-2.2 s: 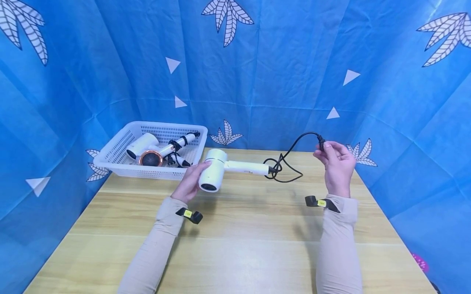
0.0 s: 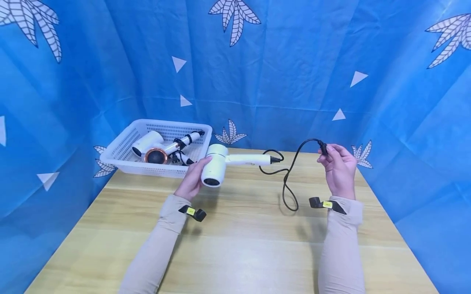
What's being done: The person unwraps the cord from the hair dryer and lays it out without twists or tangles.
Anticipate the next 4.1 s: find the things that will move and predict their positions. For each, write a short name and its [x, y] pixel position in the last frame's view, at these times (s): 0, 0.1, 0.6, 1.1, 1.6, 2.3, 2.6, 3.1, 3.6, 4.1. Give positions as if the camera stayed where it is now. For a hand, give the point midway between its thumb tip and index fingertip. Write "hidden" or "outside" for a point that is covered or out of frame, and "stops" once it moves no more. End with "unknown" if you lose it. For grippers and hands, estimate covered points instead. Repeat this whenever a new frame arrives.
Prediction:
plain white hair dryer with black cord: [225, 161] [225, 164] [225, 170] [227, 179] [232, 180] [235, 165] [238, 162] [235, 158] [232, 157] [230, 157]
left hand: [209, 158] [209, 159] [213, 164] [216, 169] [215, 168] [214, 159] [215, 158] [213, 156] [212, 154] [211, 152]
right hand: [325, 145] [325, 145] [315, 138] [318, 123] [355, 115] [368, 128] [375, 139] [408, 167] [384, 197] [377, 201]

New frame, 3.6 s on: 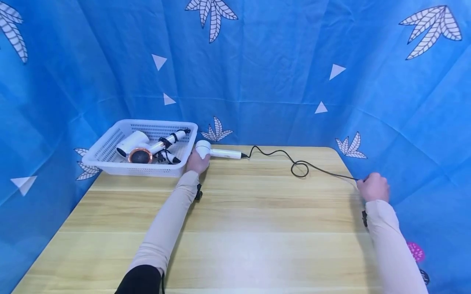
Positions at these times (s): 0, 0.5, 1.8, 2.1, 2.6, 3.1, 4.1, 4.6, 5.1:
left hand: [199, 151] [197, 149] [203, 151] [194, 148] [146, 141] [125, 144] [129, 148] [131, 150] [132, 150]
right hand: [364, 185] [359, 189] [354, 181] [331, 164] [284, 145] [236, 141] [171, 134] [171, 130] [162, 132]

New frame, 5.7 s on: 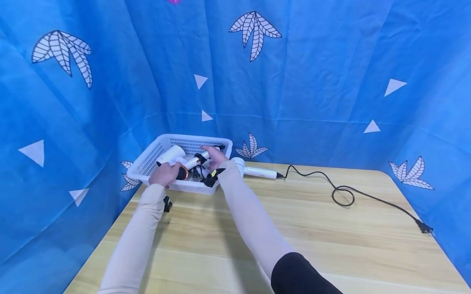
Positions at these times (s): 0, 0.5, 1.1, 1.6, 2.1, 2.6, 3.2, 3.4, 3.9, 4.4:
white hair dryer with copper ring: [188, 166] [189, 164] [185, 164] [192, 158] [214, 155] [240, 161] [256, 173] [260, 175] [259, 179] [258, 183]
left hand: [171, 167] [171, 160] [170, 158] [170, 149] [195, 146] [222, 154] [238, 165] [243, 168] [241, 171] [240, 176]
right hand: [200, 147] [202, 141] [201, 140] [214, 137] [243, 137] [275, 145] [298, 164] [303, 169] [325, 173] [316, 174]

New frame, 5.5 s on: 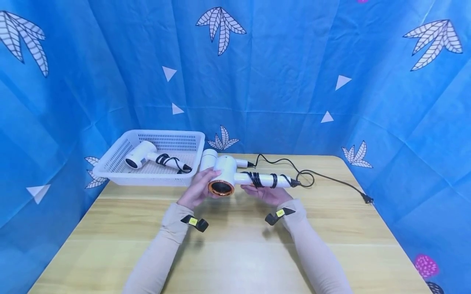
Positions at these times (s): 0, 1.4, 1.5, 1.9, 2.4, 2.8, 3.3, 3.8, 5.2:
white hair dryer with copper ring: [234, 177] [232, 181] [232, 181] [231, 182] [231, 181] [229, 180] [225, 176] [222, 173] [219, 167]
left hand: [217, 171] [215, 173] [215, 173] [214, 174] [214, 173] [212, 172] [208, 169] [205, 168] [201, 163]
right hand: [247, 181] [260, 173] [263, 173] [268, 168] [269, 167] [269, 164] [265, 167] [260, 175] [255, 189]

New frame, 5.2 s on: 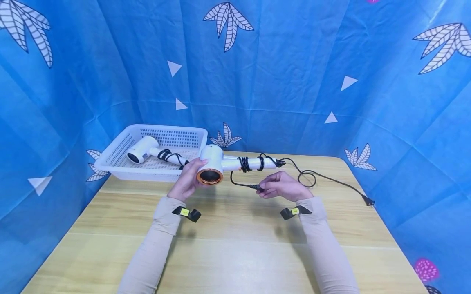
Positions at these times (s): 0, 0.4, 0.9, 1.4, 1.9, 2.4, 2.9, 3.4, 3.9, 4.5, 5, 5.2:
white hair dryer with copper ring: [222, 165] [222, 166] [223, 168] [225, 170] [226, 172] [227, 174] [227, 174] [227, 173] [225, 171] [223, 169] stops
right hand: [257, 188] [260, 188] [266, 185] [275, 178] [279, 169] [284, 164] [288, 160] [288, 157] [285, 160] [280, 167] [276, 177] [275, 178]

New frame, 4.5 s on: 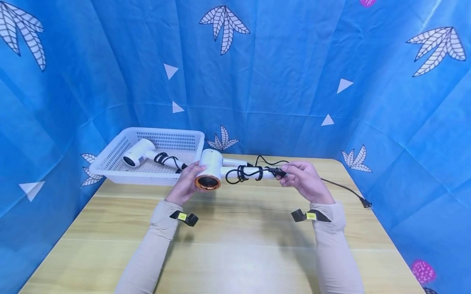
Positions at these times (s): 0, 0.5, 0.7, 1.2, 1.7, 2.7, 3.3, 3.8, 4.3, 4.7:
right hand: [278, 169] [273, 179] [272, 181] [271, 185] [269, 188] [280, 181] [288, 171] [296, 163] [302, 156] [304, 154]

